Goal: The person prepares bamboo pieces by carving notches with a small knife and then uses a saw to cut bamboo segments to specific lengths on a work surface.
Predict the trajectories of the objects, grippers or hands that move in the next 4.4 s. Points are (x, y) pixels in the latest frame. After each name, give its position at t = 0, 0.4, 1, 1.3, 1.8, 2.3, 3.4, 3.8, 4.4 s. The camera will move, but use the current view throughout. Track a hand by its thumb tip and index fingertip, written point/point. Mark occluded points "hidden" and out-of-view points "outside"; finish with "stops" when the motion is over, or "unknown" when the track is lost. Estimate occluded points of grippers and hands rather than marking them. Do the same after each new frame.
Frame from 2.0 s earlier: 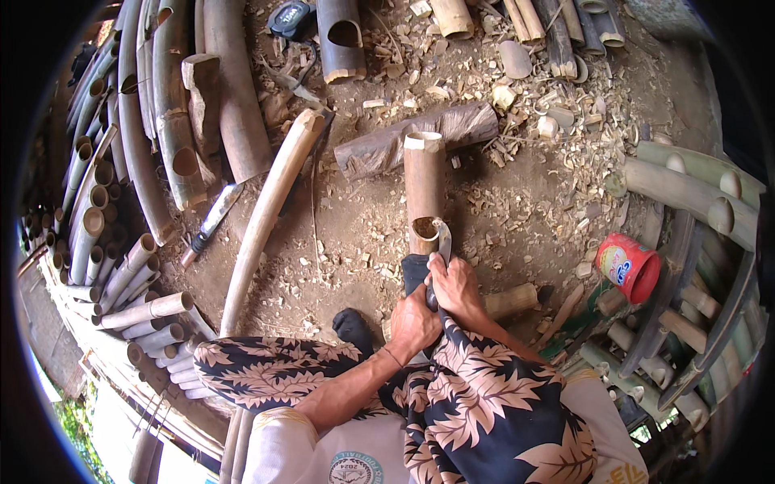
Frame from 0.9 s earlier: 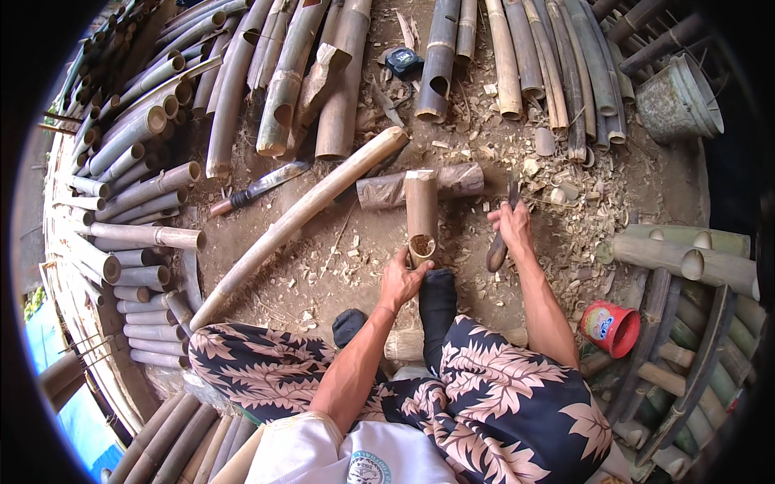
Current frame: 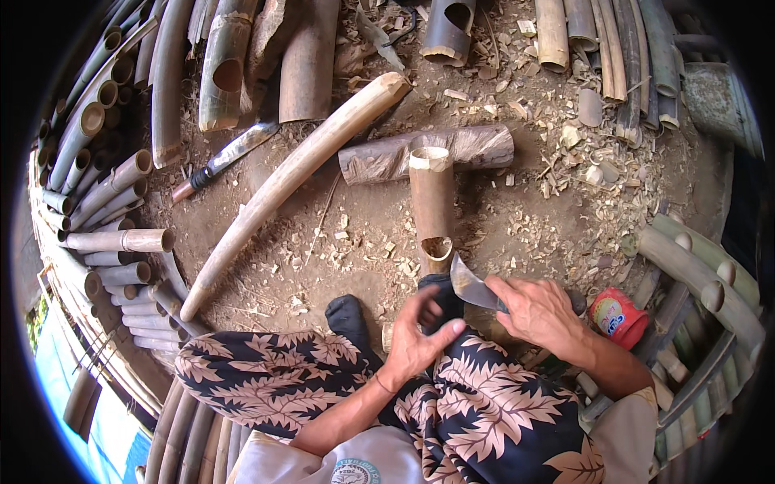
curved carving knife: (496, 298) (488, 270) (435, 284) (487, 289) (443, 296) (461, 281) (475, 259) (480, 237) (407, 292)
left hand: (456, 315)/(433, 285) (458, 263)/(478, 274) (435, 273)/(423, 289) (462, 266)/(486, 262) (438, 275)/(443, 300) (458, 263)/(462, 290) (434, 248)/(454, 254) (448, 279)/(466, 268) (393, 331)/(381, 309)
right hand: (501, 311)/(496, 284) (486, 284)/(486, 269) (427, 305)/(433, 281) (489, 302)/(487, 275) (441, 316)/(443, 287) (466, 302)/(464, 271) (454, 271)/(455, 262) (450, 252)/(462, 247) (405, 277)/(400, 297)

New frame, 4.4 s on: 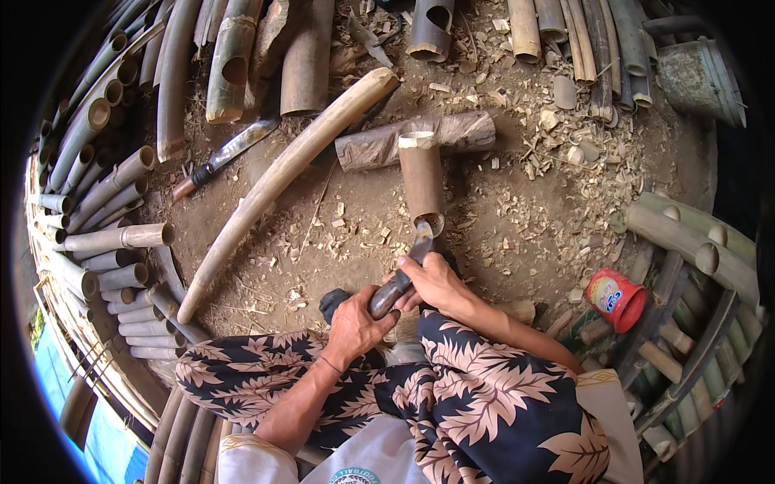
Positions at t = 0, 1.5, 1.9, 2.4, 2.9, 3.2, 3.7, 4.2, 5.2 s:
curved carving knife: (404, 273) (437, 284) (453, 284) (478, 262) (449, 277) (430, 266) (473, 234) (490, 250) (564, 264)
short bamboo tube with carved hole: (421, 188) (421, 188) (421, 188) (421, 188) (421, 188) (421, 188) (421, 188) (421, 188) (485, 126)
long pale bamboo pole with tapered end: (271, 181) (271, 181) (271, 181) (271, 181) (271, 181) (271, 181) (271, 181) (271, 181) (316, 224)
left hand: (392, 313)/(379, 293) (427, 330)/(416, 298) (454, 330)/(437, 296) (457, 242)/(482, 241) (443, 255)/(454, 274) (431, 250)/(421, 276) (440, 223)/(460, 223) (352, 210)/(334, 195) (315, 265)/(311, 225)
right hand: (402, 257)/(398, 280) (435, 268)/(433, 280) (447, 275)/(445, 279) (492, 269)/(482, 244) (454, 291)/(455, 270) (426, 287)/(433, 264) (467, 247)/(464, 239) (491, 251)/(487, 237) (464, 214)/(508, 151)

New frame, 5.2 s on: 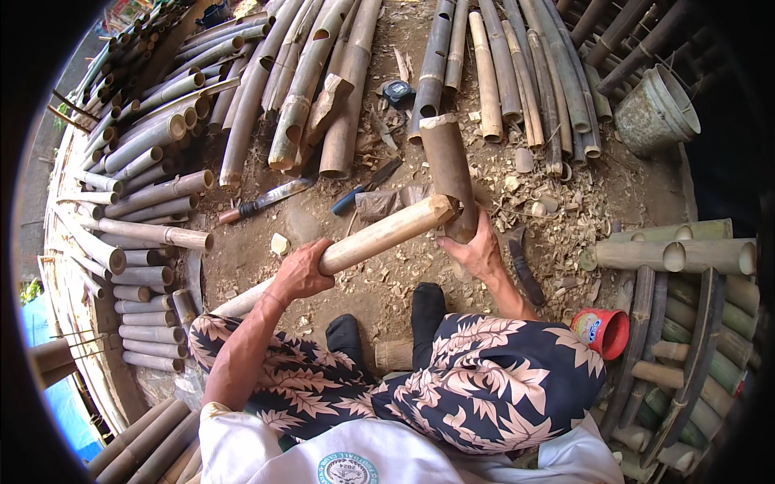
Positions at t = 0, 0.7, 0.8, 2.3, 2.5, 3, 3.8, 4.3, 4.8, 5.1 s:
short bamboo tube with carved hole: (451, 178) (437, 218) (443, 218) (524, 186) (499, 189) (404, 230) (391, 227) (410, 222) (416, 228) (413, 230)
long pale bamboo pole with tapered end: (333, 258) (313, 284) (315, 283) (306, 269) (309, 275) (304, 272) (318, 323) (308, 319) stops
left hand: (330, 277)/(332, 248) (368, 276)/(367, 251) (370, 278)/(369, 253) (364, 255)/(367, 238) (362, 260)/(366, 243) (417, 249)/(407, 244) (409, 251)/(394, 243) (428, 255)/(407, 249) (434, 265)/(415, 261) (433, 268)/(414, 265)
right hand: (441, 242)/(471, 199) (438, 267)/(470, 211) (476, 242)/(482, 200) (493, 210)/(544, 195) (487, 209)/(496, 199) (429, 253)/(431, 231) (415, 286)/(424, 295) (520, 278)/(536, 266) (515, 282)/(530, 262) (523, 280)/(534, 260)

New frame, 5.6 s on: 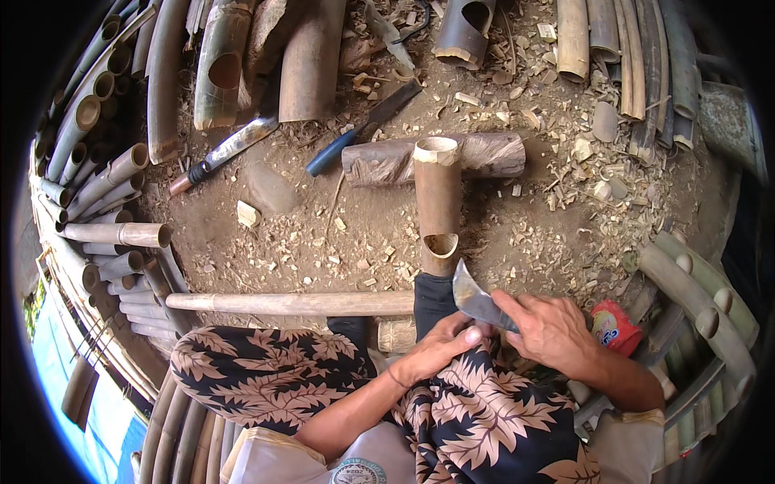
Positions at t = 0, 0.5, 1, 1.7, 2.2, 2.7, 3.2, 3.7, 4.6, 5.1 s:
curved carving knife: (499, 312) (490, 279) (479, 290) (499, 285) (472, 300) (501, 289) (465, 305) (476, 290) (395, 292) (456, 315)
left hand: (474, 323)/(492, 310) (468, 263)/(490, 269) (468, 264)/(489, 263) (472, 261)/(497, 257) (460, 269)/(480, 271) (474, 264)/(503, 259) (462, 276)/(476, 277) (461, 266)/(475, 284) (349, 309)/(357, 288) (421, 343)/(423, 307)
right hand: (513, 327)/(506, 291) (497, 290)/(491, 270) (492, 306)/(485, 272) (498, 294)/(501, 274) (482, 314)/(474, 279) (511, 296)/(505, 272) (476, 323)/(471, 284) (482, 302)/(478, 290) (422, 284)/(394, 285) (452, 300)/(440, 302)

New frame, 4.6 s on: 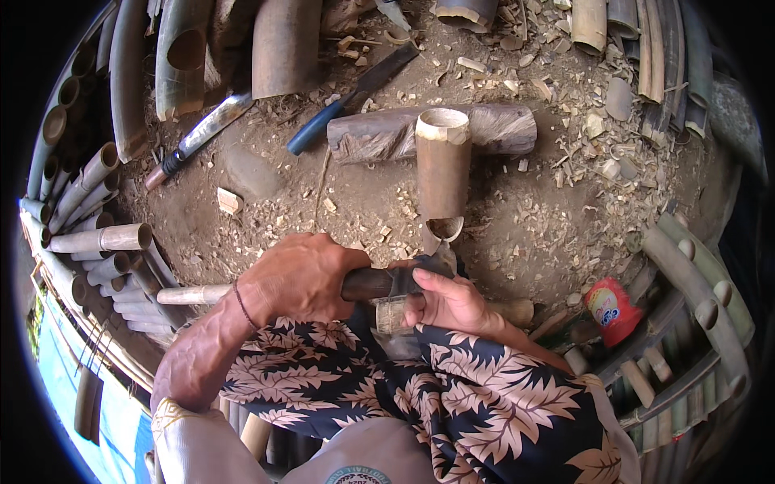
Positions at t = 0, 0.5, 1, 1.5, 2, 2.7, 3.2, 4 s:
curved carving knife: (394, 281) (458, 301) (410, 287) (405, 280) (449, 288) (439, 294) (509, 272) (473, 287)
left hand: (345, 303)/(353, 278) (422, 330)/(424, 293) (372, 319)/(379, 289) (356, 306)/(362, 278) (423, 329)/(423, 292) (411, 335)/(413, 294) (504, 298)/(513, 272) (468, 258)/(484, 254)
right hand: (423, 271)/(393, 272) (455, 288)/(442, 289) (424, 280)/(405, 275) (423, 272)/(397, 270) (445, 288)/(435, 283) (442, 291)/(432, 287) (518, 291)/(516, 251) (483, 304)/(478, 264)

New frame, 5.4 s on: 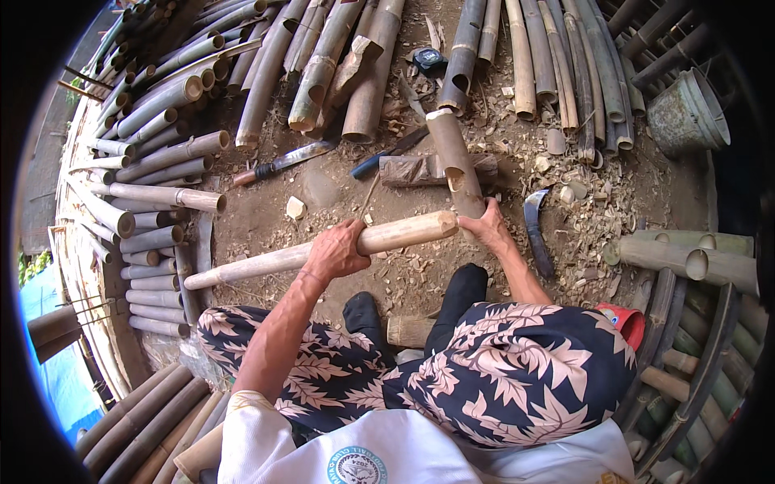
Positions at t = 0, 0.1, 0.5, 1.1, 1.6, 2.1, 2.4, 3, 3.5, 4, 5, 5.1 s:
short bamboo tube with carved hole: (458, 169) (457, 169) (461, 196) (473, 217) (471, 215) (470, 177) (479, 189) (487, 191) (475, 187) (582, 148) outside outside
long pale bamboo pole with tapered end: (321, 252) (319, 245) (319, 245) (326, 255) (303, 266) (312, 259) (315, 268) (332, 260) (323, 241) (404, 221) (299, 15) (309, 13)
short thick pale bamboo log: (411, 332) (411, 332) (411, 332) (411, 332) (411, 332) (588, 242) (533, 210) (547, 209) (521, 236) (498, 259) stops
left hand: (364, 256)/(362, 233) (364, 245)/(362, 223) (371, 246)/(369, 223) (399, 254)/(399, 233) (396, 256)/(398, 232) (389, 231)/(385, 211) (395, 232)/(393, 215) (410, 240)/(407, 221) (403, 222)/(404, 191) (366, 265)/(360, 221) (288, 32)/(276, 28) (289, 30)/(277, 28)
right hand: (456, 221)/(485, 200) (459, 229)/(489, 201) (455, 260)/(489, 218) (494, 186)/(493, 168) (564, 266)/(575, 245) (585, 281)/(609, 262) (526, 255)/(556, 205) (526, 265)/(562, 220) (505, 281)/(533, 254) (530, 156)/(514, 160) (508, 259)/(513, 247) (511, 254)/(516, 243)

